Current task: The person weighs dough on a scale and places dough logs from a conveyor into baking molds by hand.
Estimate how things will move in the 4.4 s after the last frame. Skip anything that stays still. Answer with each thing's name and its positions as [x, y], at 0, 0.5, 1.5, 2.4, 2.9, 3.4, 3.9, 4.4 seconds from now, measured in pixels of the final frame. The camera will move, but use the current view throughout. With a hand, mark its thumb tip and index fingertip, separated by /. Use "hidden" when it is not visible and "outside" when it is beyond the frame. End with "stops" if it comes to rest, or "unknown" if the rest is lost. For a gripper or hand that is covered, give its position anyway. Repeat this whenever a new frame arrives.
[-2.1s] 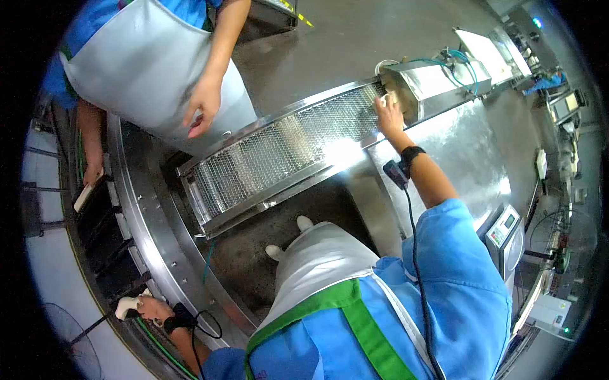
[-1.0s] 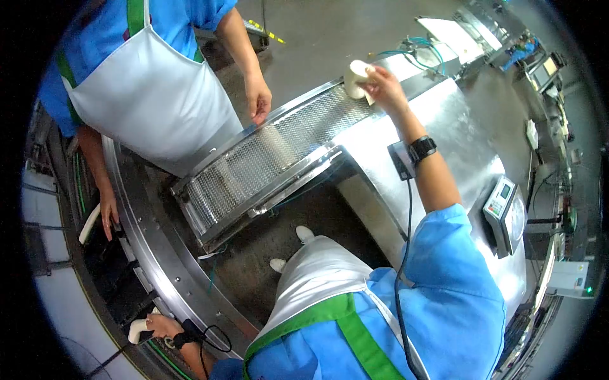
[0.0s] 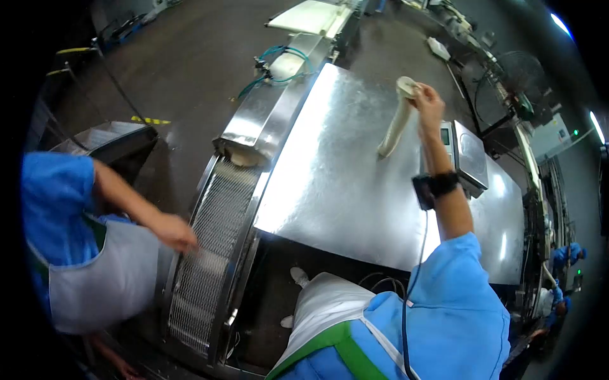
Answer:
long dough log: [399, 118] [361, 106] [356, 114] stops
dough log: hidden hidden hidden hidden [218, 211] [218, 211] [216, 221] outside
left hand: [171, 301]/[165, 303] [170, 268]/[161, 267] [185, 356]/[180, 354] outside outside outside outside outside
right hand: [418, 86]/[415, 83] [368, 78]/[370, 71] [270, 204]/[268, 197] [269, 249]/[265, 240] [251, 236]/[250, 230] [251, 228]/[250, 215] [214, 230]/[202, 226] [110, 354]/[81, 319]

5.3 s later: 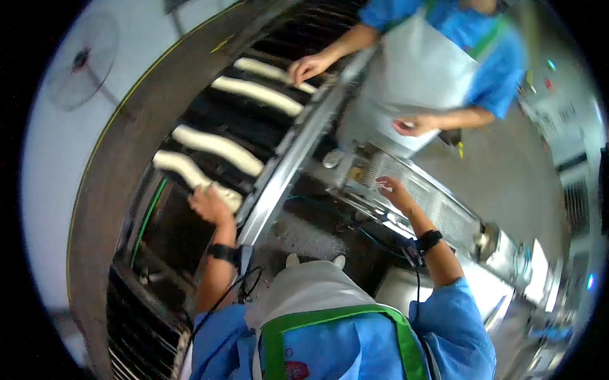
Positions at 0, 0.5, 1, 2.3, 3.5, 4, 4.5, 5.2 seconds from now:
dough log: [195, 178] [179, 176] [177, 182] [164, 248] stops
dough log: hidden [482, 233] [490, 222] [185, 176] [198, 178] stops
left hand: [210, 185]/[200, 185] [198, 185]/[188, 185] [218, 191]/[205, 185] [232, 205]/[221, 192] [323, 125]/[318, 100] [317, 128]/[315, 99] [319, 131]/[317, 100] [314, 133]/[313, 101]
right hand: [378, 190]/[378, 180] [462, 241]/[469, 227] [486, 225]/[493, 213] [402, 201]/[397, 188] [471, 273]/[479, 261] [469, 269]/[479, 259] [471, 272]/[483, 259] [485, 251]/[490, 245]

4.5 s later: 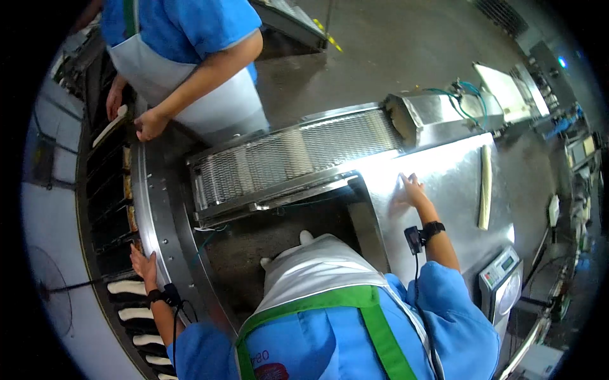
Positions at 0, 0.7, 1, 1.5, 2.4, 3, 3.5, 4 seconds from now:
dough log: hidden [386, 129] [370, 137] [357, 134] [55, 255] [110, 268] [111, 261] [113, 259]
left hand: [152, 255]/[130, 244] [153, 256]/[131, 244] [157, 255]/[133, 244] [153, 254]/[130, 246] [136, 277]/[122, 280] [124, 265]/[118, 259] [126, 261]/[125, 249] [131, 255]/[129, 250]
right hand: [399, 202]/[402, 174] [388, 175]/[390, 160] [378, 144]/[370, 123] [357, 141]/[352, 123] [36, 236]/[36, 217] [145, 224]/[146, 219] [281, 179]/[282, 176] [359, 178]/[361, 172]

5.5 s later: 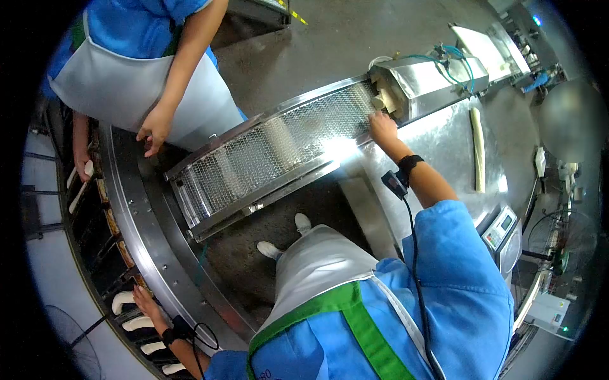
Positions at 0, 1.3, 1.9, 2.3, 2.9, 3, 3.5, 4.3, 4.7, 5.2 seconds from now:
dough log: [378, 103] [75, 294] [101, 278] [103, 277] [108, 273] stops
left hand: [140, 288]/[135, 286] [133, 301]/[126, 299] [104, 286]/[100, 282] [115, 289]/[112, 282] [126, 273]/[113, 271] [125, 265]/[112, 263] [126, 251]/[112, 246] [136, 261]/[114, 259] unknown
right hand: [373, 125]/[371, 119] [70, 279]/[61, 270] [109, 262]/[103, 263] [115, 268]/[114, 264] [169, 241]/[159, 238] [207, 217]/[198, 211] [347, 164]/[347, 151] [355, 128]/[355, 115] [356, 118]/[354, 111] [352, 111]/[350, 102]

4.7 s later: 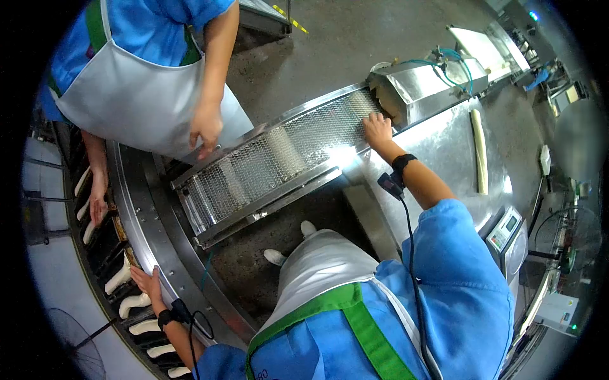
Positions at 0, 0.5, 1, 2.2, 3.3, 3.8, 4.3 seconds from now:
dough log: hidden [376, 108] [362, 138] [111, 262] [111, 262] [111, 262] [118, 264]
right hand: [368, 129]/[366, 122] [364, 122]/[362, 114] [372, 120]/[359, 93] [144, 232]/[138, 227] [309, 165]/[305, 161] [368, 161]/[368, 160] [325, 151]/[326, 151]

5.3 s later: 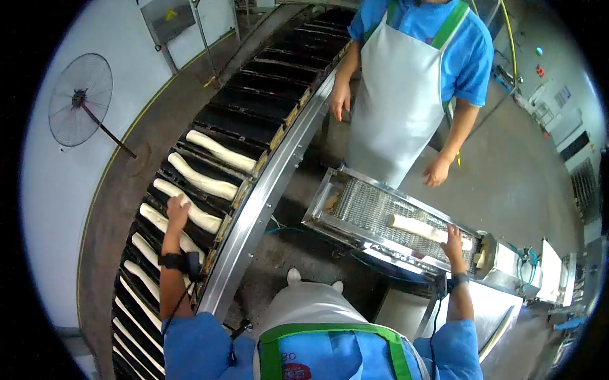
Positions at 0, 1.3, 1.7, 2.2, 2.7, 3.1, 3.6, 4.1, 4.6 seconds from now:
dough log: [425, 231] [313, 13] [324, 9] stops
dough log: hidden hidden hidden hidden hidden [492, 199] [492, 199] [477, 187] [479, 156]
left hand: [187, 205]/[181, 196] [262, 141]/[260, 134] [297, 97]/[296, 88] [312, 63]/[309, 67] [308, 70]/[294, 75] [342, 76]/[329, 73] [353, 97]/[349, 93] [379, 87]/[369, 80] [375, 93]/[365, 87]
right hand: [443, 245]/[448, 224] [321, 18]/[324, 18] [373, 78]/[369, 77] [447, 145]/[444, 146] [449, 150]/[446, 152] [455, 154]/[453, 157] [478, 197]/[481, 195] [495, 194]/[496, 187] [489, 161]/[489, 157]

